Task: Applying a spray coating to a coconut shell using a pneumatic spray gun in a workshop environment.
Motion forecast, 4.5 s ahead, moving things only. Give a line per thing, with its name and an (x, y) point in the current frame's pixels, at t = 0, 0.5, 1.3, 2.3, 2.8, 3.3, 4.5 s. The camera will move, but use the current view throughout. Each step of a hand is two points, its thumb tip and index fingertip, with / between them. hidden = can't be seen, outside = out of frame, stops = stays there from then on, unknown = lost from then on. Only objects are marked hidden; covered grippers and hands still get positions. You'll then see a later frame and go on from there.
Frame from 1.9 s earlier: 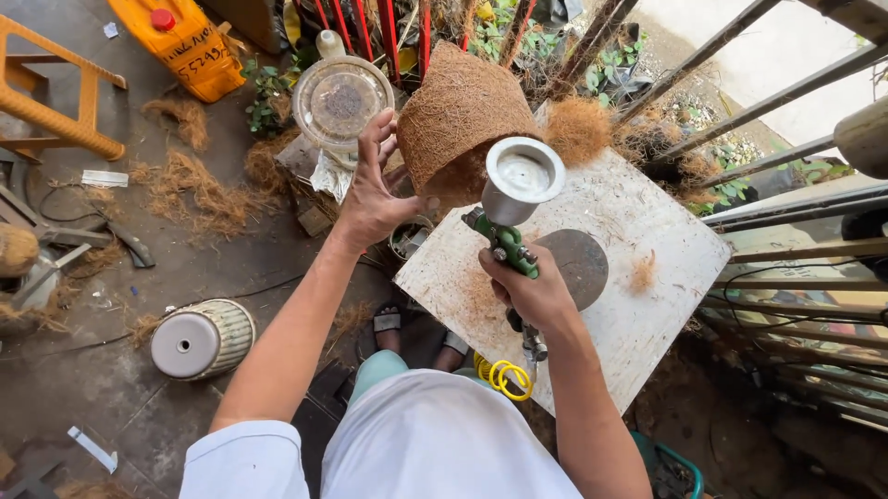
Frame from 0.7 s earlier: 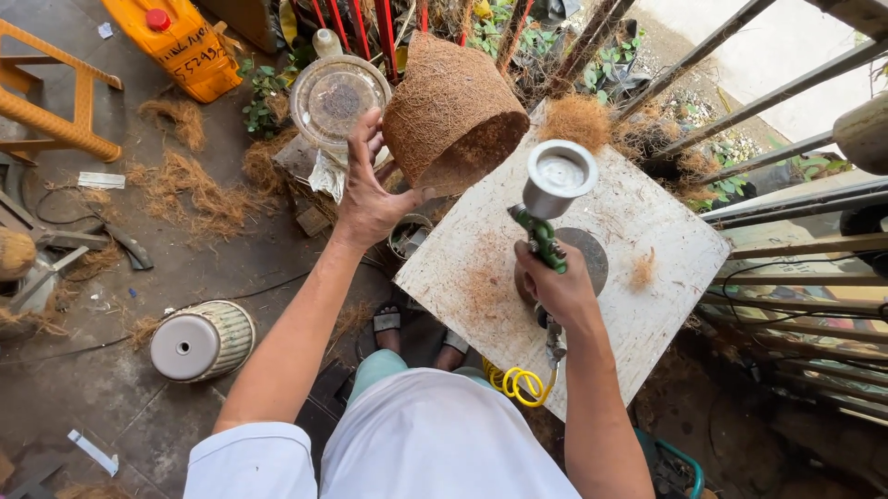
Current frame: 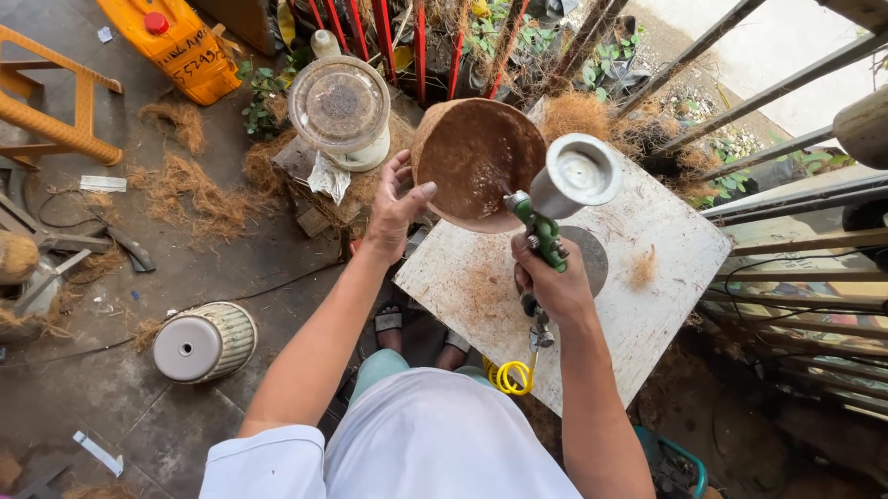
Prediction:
brown coconut fiber pot: (479, 164) (485, 165) (475, 154) (478, 180) (465, 150) (484, 202) (582, 244)
green spray gun with metal cup and yellow hose: (547, 222) (552, 222) (530, 242) (571, 221) (544, 240) (595, 222) (645, 262)
left hand: (438, 186)/(410, 149) (442, 192)/(415, 151) (431, 190)/(397, 143) (445, 191)/(415, 156) (454, 196)/(410, 132) (463, 248)/(465, 180) (556, 242)/(540, 226)
right hand: (512, 234)/(518, 267) (518, 237)/(520, 267) (502, 267)/(514, 285) (538, 229)/(541, 263) (521, 260)/(527, 285) (565, 230)/(563, 227) (612, 270)/(623, 270)

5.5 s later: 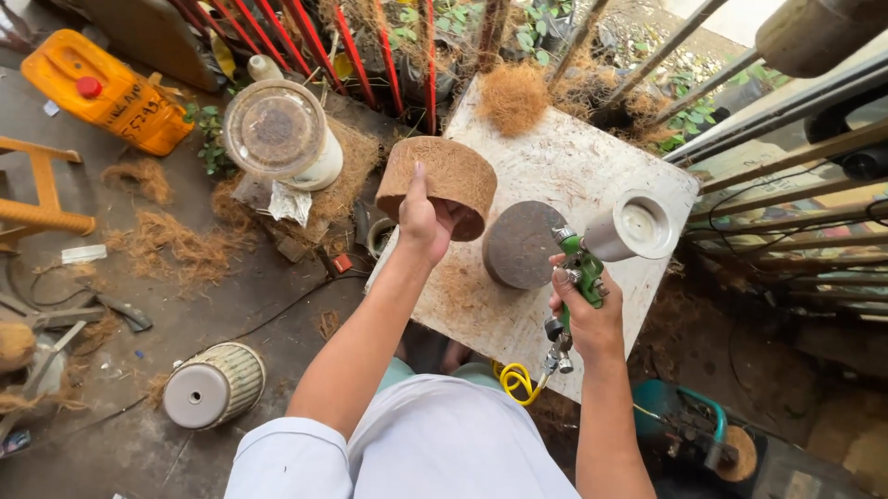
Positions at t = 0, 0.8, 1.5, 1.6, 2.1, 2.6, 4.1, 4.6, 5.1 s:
brown coconut fiber pot: (438, 184) (385, 177) (386, 182) (387, 184) (395, 185) (407, 189) (411, 188) (405, 183) (400, 189)
green spray gun with metal cup and yellow hose: (587, 263) (514, 252) (510, 258) (503, 259) (496, 255) (497, 258) (510, 253) (524, 254) (525, 248)
left hand: (418, 165)/(442, 166) (357, 181)/(377, 172) (370, 185)/(389, 176) (373, 187)/(390, 183) (381, 188)/(398, 188) (380, 186)/(401, 190) (368, 178)/(386, 167) (352, 175)/(369, 164) (352, 182)/(372, 167)
right hand: (553, 268)/(555, 262) (485, 270)/(487, 264) (479, 271)/(484, 270) (475, 273)/(482, 276) (471, 272)/(489, 291) (473, 271)/(493, 292) (481, 267)/(498, 291) (496, 267)/(508, 293) (497, 261)/(509, 289)

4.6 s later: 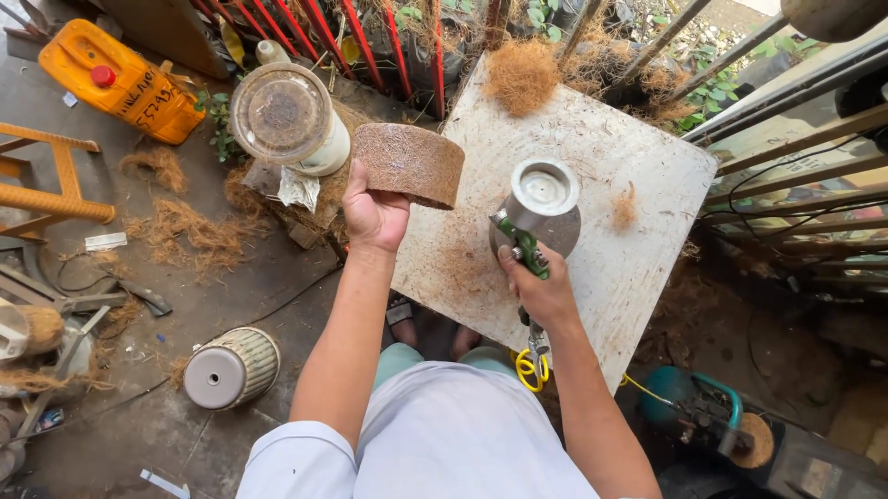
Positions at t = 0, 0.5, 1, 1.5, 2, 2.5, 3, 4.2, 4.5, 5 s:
brown coconut fiber pot: (408, 165) (402, 171) (395, 158) (395, 163) (401, 164) (403, 180) (384, 167) (513, 209) (524, 212) (504, 202)
green spray gun with metal cup and yellow hose: (527, 236) (528, 229) (520, 244) (524, 235) (517, 240) (518, 225) (504, 245) (619, 226) (611, 223) (600, 212)
left hand: (353, 157)/(371, 146) (353, 164)/(373, 148) (335, 150)/(355, 135) (335, 154)/(352, 139) (347, 160)/(363, 146) (358, 167)/(369, 150) (332, 158)/(349, 143) (466, 176)/(480, 170) (483, 184)/(496, 178) (516, 226)/(512, 227)
right hand: (498, 248)/(511, 275) (499, 242)/(511, 271) (491, 254)/(506, 274) (497, 244)/(510, 270) (493, 261)/(508, 274) (490, 246)/(507, 268) (480, 264)/(496, 281) (587, 224)/(589, 224) (577, 222)/(583, 223) (569, 216)/(569, 214)

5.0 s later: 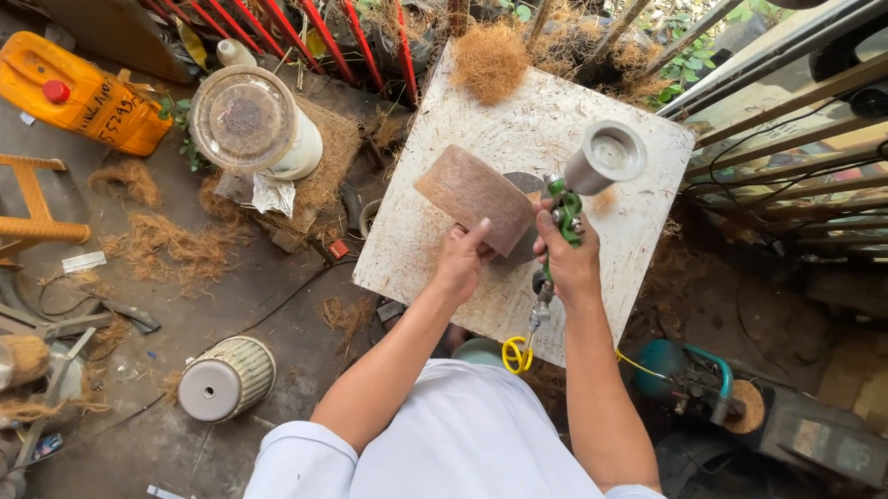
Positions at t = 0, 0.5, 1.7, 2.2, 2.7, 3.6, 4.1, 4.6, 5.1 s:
brown coconut fiber pot: (475, 198) (428, 164) (403, 156) (392, 149) (399, 165) (477, 210) (491, 205) (465, 183) (449, 180)
green spray gun with metal cup and yellow hose: (572, 204) (540, 257) (523, 230) (518, 240) (526, 231) (576, 232) (569, 223) (573, 246) (543, 266)
left hand: (490, 221)/(487, 222) (399, 164)/(410, 169) (361, 147)/(378, 144) (337, 147)/(352, 146) (347, 155)/(361, 147) (436, 188)/(451, 184) (471, 185)/(484, 187) (435, 185)/(437, 182) (422, 179)/(422, 182)
right hand: (540, 209)/(541, 207) (510, 271)/(518, 280) (497, 241)/(509, 265) (490, 253)/(506, 279) (496, 244)/(512, 269) (540, 236)/(545, 231) (538, 225)/(539, 217) (535, 250)/(534, 242) (517, 276)/(530, 292)

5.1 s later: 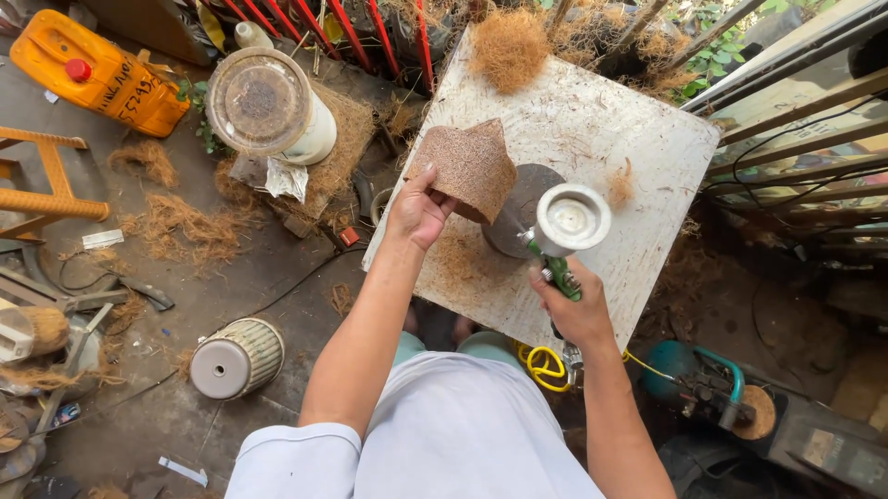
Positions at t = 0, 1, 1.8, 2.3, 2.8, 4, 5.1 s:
brown coconut fiber pot: (462, 169) (457, 170) (459, 147) (468, 177) (468, 186) (467, 207) (492, 215)
green spray gun with metal cup and yellow hose: (555, 261) (554, 265) (583, 245) (569, 259) (561, 263) (538, 263) (593, 260)
left hand: (435, 167)/(435, 170) (421, 169)/(424, 173) (409, 162)/(420, 155) (424, 188)/(432, 176) (421, 195)/(428, 181) (416, 208)/(431, 173) (451, 181)/(462, 176)
right hand: (527, 269)/(540, 286) (528, 277)/(544, 303) (546, 252)/(543, 258) (535, 271)/(548, 295) (532, 275)/(549, 303) (513, 288)/(532, 304) (559, 270)/(557, 273)

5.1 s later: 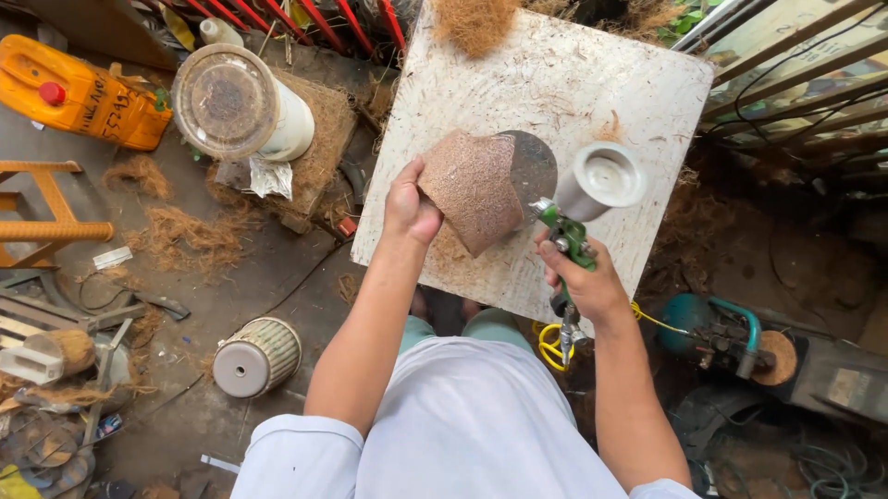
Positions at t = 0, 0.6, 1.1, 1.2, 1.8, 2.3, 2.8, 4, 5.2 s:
brown coconut fiber pot: (470, 190) (454, 188) (432, 120) (427, 117) (405, 92) (404, 99) (424, 111) (446, 173) (393, 113)
green spray gun with metal cup and yellow hose: (572, 226) (556, 209) (562, 220) (557, 218) (518, 221) (545, 203) (531, 214) (557, 181) (538, 204)
left hand: (422, 159)/(434, 152) (446, 179)/(441, 160) (404, 114)/(400, 106) (401, 108)/(396, 103) (367, 100)/(398, 90) (338, 110)/(365, 90) (344, 103)/(371, 92) (382, 126)/(401, 121) (330, 113)/(359, 100)
right hand: (537, 242)/(536, 244) (521, 225)/(525, 239) (525, 231)/(534, 242) (523, 225)/(530, 239) (490, 232)/(510, 248) (514, 216)/(527, 246) (497, 227)/(519, 248) (521, 197)/(537, 228) (508, 217)/(523, 248)

